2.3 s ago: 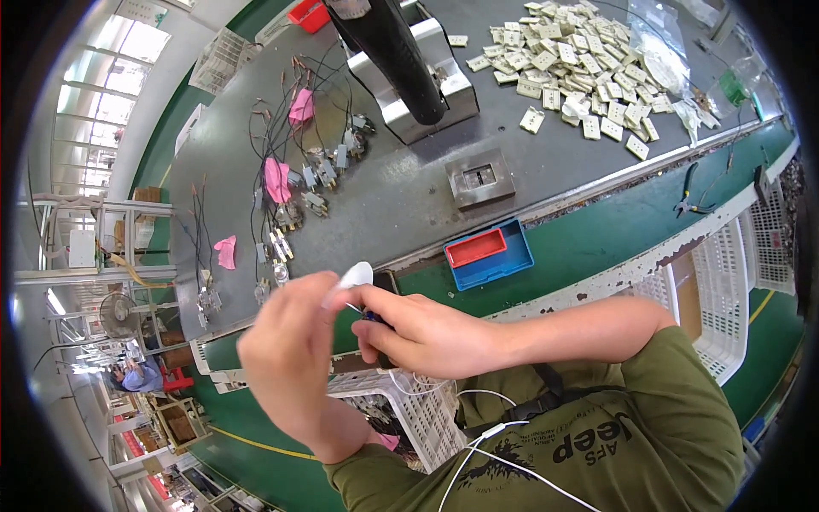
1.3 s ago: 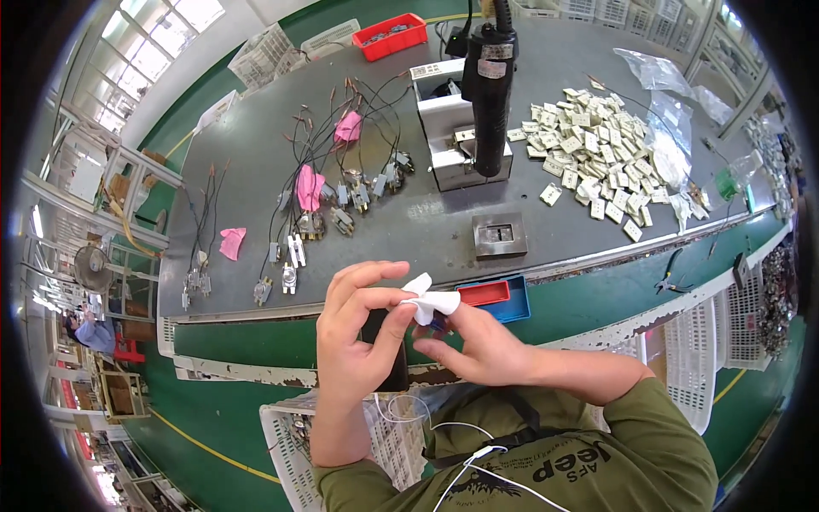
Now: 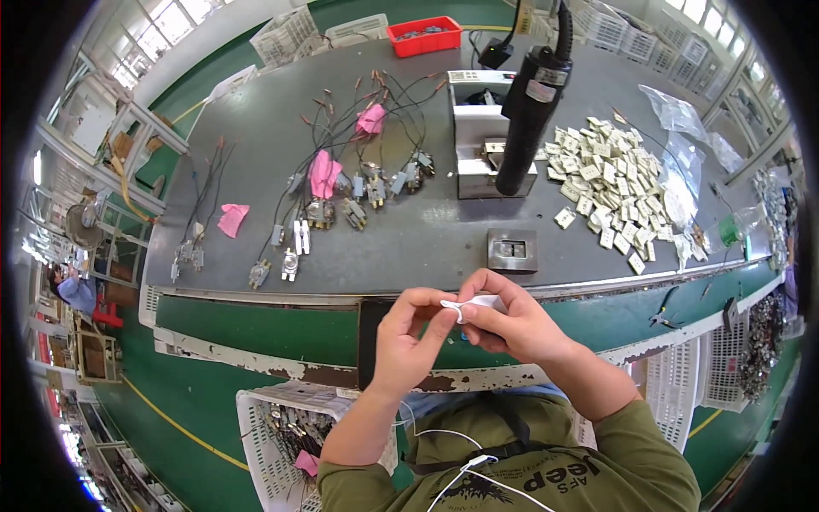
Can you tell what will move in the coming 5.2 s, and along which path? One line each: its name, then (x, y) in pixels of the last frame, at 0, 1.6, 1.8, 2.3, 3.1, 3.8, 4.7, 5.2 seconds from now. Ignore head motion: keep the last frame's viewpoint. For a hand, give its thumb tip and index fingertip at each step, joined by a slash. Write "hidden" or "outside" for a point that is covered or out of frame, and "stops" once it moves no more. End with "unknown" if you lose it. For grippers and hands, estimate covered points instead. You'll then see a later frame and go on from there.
white cloth: (468, 306) (479, 291) (481, 291) (494, 292) (484, 313) (508, 307) (511, 312) (479, 344)
small blue screwdriver: hidden (514, 312) (513, 311) (536, 306) (524, 321) (526, 301) (551, 308) (521, 341)
grey and brass switch with black wire: (260, 273) (260, 273) (260, 273) (260, 273) (306, 294) (312, 359) (419, 357) (441, 365)
left hand: (453, 317)/(448, 298) (474, 317)/(469, 297) (476, 320)/(479, 301) (372, 296)/(363, 306) (309, 296)/(294, 276) (310, 376)/(290, 332) (430, 381)/(404, 342) (448, 392)/(426, 350)
right hand: (468, 310)/(463, 306) (489, 304)/(481, 284) (487, 307)/(483, 287) (503, 301)/(499, 294) (496, 318)/(489, 311) (518, 304)/(517, 300) (528, 318)/(522, 309) (490, 354)/(480, 344)

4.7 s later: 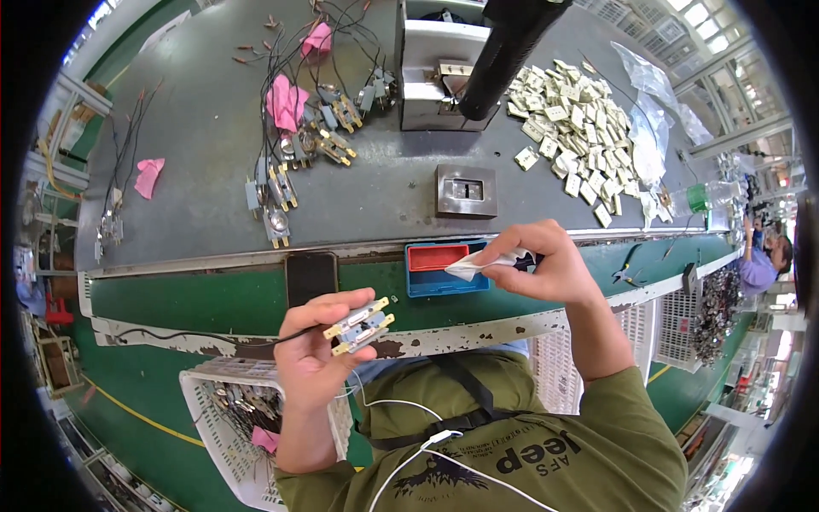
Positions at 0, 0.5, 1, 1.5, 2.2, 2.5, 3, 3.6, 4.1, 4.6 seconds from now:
white cloth: (471, 266) (434, 309) (432, 321) stops
small blue screwdriver: (521, 262) (487, 305) (489, 314) (486, 320) (487, 318) (487, 316) (487, 314) (488, 311) (488, 314) (486, 318)
grey and brass switch with black wire: (360, 326) (396, 338) (393, 351) (386, 351) stops
left hand: (376, 357)/(339, 312) (400, 371)/(367, 321) (399, 379)/(370, 329) (395, 379)/(365, 328) (390, 386)/(361, 323) (391, 387)/(362, 324) unknown
right hand: (491, 274)/(485, 263) (449, 322)/(436, 310) (447, 335)/(436, 325) stops

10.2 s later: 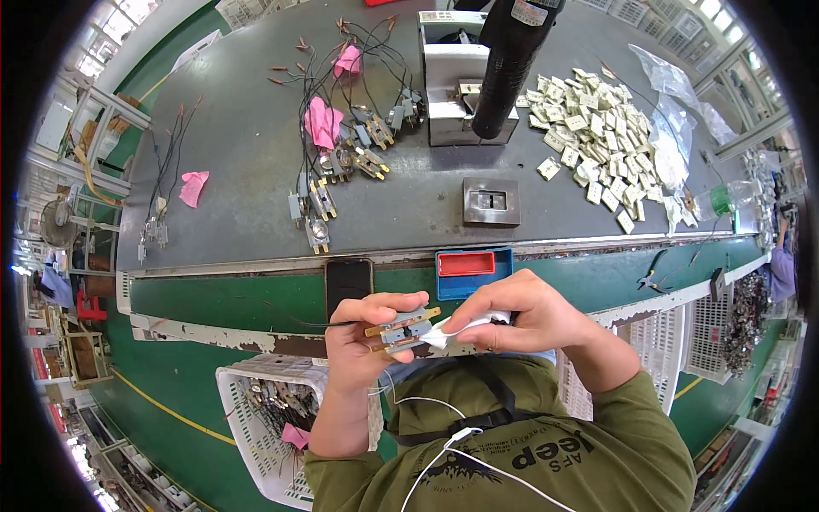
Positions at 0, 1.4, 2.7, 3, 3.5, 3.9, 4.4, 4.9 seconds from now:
white cloth: (443, 333) (507, 263) (471, 286) (428, 276) (463, 278) (474, 264) (485, 251) (479, 260)
small blue screwdriver: (505, 319) (540, 265) (495, 293) (509, 289) (501, 272) (522, 253) (530, 246) (548, 254)
grey and brass switch with black wire: (404, 330) (258, 405) hidden hidden hidden hidden hidden hidden
left hand: (413, 365)/(385, 315) (261, 416)/(258, 412) (452, 278)/(448, 269) (417, 260)/(414, 253) (438, 269)/(446, 254) (421, 267)/(423, 260) (469, 273)/(465, 241) (492, 281)/(468, 259)
right hand: (464, 338)/(453, 331) (515, 264)/(513, 260) (463, 329)/(463, 224) (498, 298)/(479, 286) (466, 289)/(462, 274) (487, 266)/(483, 273) (496, 252)/(479, 262) (513, 257)/(490, 260)

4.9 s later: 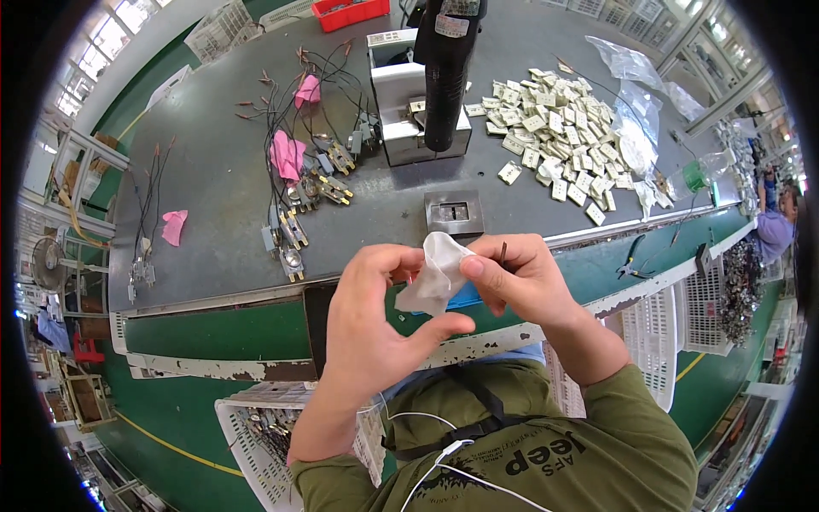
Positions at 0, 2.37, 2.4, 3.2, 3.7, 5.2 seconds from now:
white cloth: (435, 273) (398, 252) (398, 252) (368, 270) (337, 271) (385, 260)
small blue screwdriver: (503, 259) (495, 223) (495, 223) (435, 253) (372, 318) (391, 294)
left hand: (450, 291)/(424, 272) (320, 248)/(339, 245) (318, 247)/(338, 245) (347, 245)/(343, 231) (326, 242)/(325, 228) (371, 267)/(359, 245)
right hand: (466, 266)/(448, 271) (440, 219)/(439, 219) (441, 219)/(438, 219) (417, 271)/(398, 245) (371, 335)/(333, 302) (373, 304)/(362, 272)

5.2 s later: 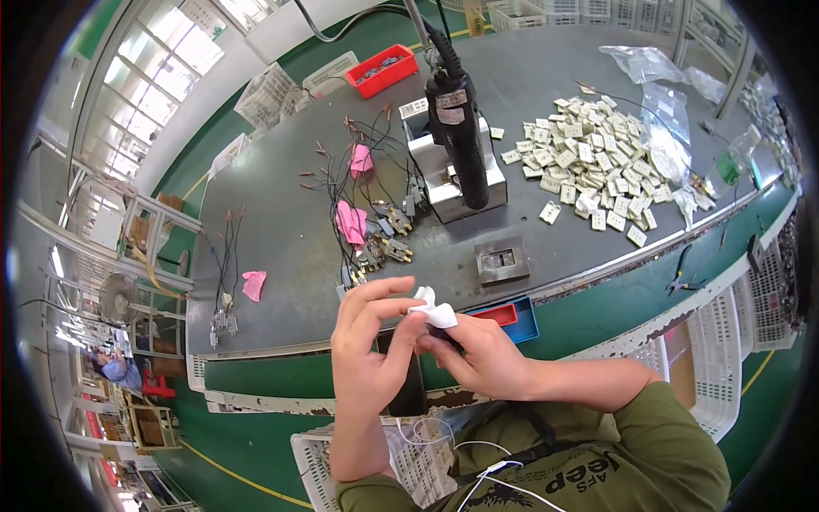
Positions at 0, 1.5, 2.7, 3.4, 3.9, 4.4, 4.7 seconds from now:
white cloth: (434, 310) (451, 326) (477, 320) (478, 319) (487, 316) (507, 316) (509, 312)
small blue screwdriver: (443, 337) (483, 341) (510, 320) (512, 319) (526, 311) (519, 307) (516, 303)
grey and brass switch with black wire: hidden (346, 322) (352, 340) (309, 346) (265, 427) (375, 395) (403, 382)
bunch of wired switches: (370, 251) (370, 251) (371, 263) (369, 281) stops
large pink paper slip: (351, 223) (351, 223) (341, 244) (348, 254) stops
left hand: (420, 317)/(410, 301) (431, 349)/(419, 335) (336, 327)/(355, 320) (314, 343)/(297, 328) (267, 417)/(254, 412) (374, 412)/(348, 378) (416, 405)/(386, 373)
right hand: (428, 346)/(418, 320) (454, 311)/(449, 310) (491, 324)/(487, 318) (489, 323)/(485, 318) (506, 318)/(501, 313) (517, 311)/(516, 306) (513, 308)/(515, 304)

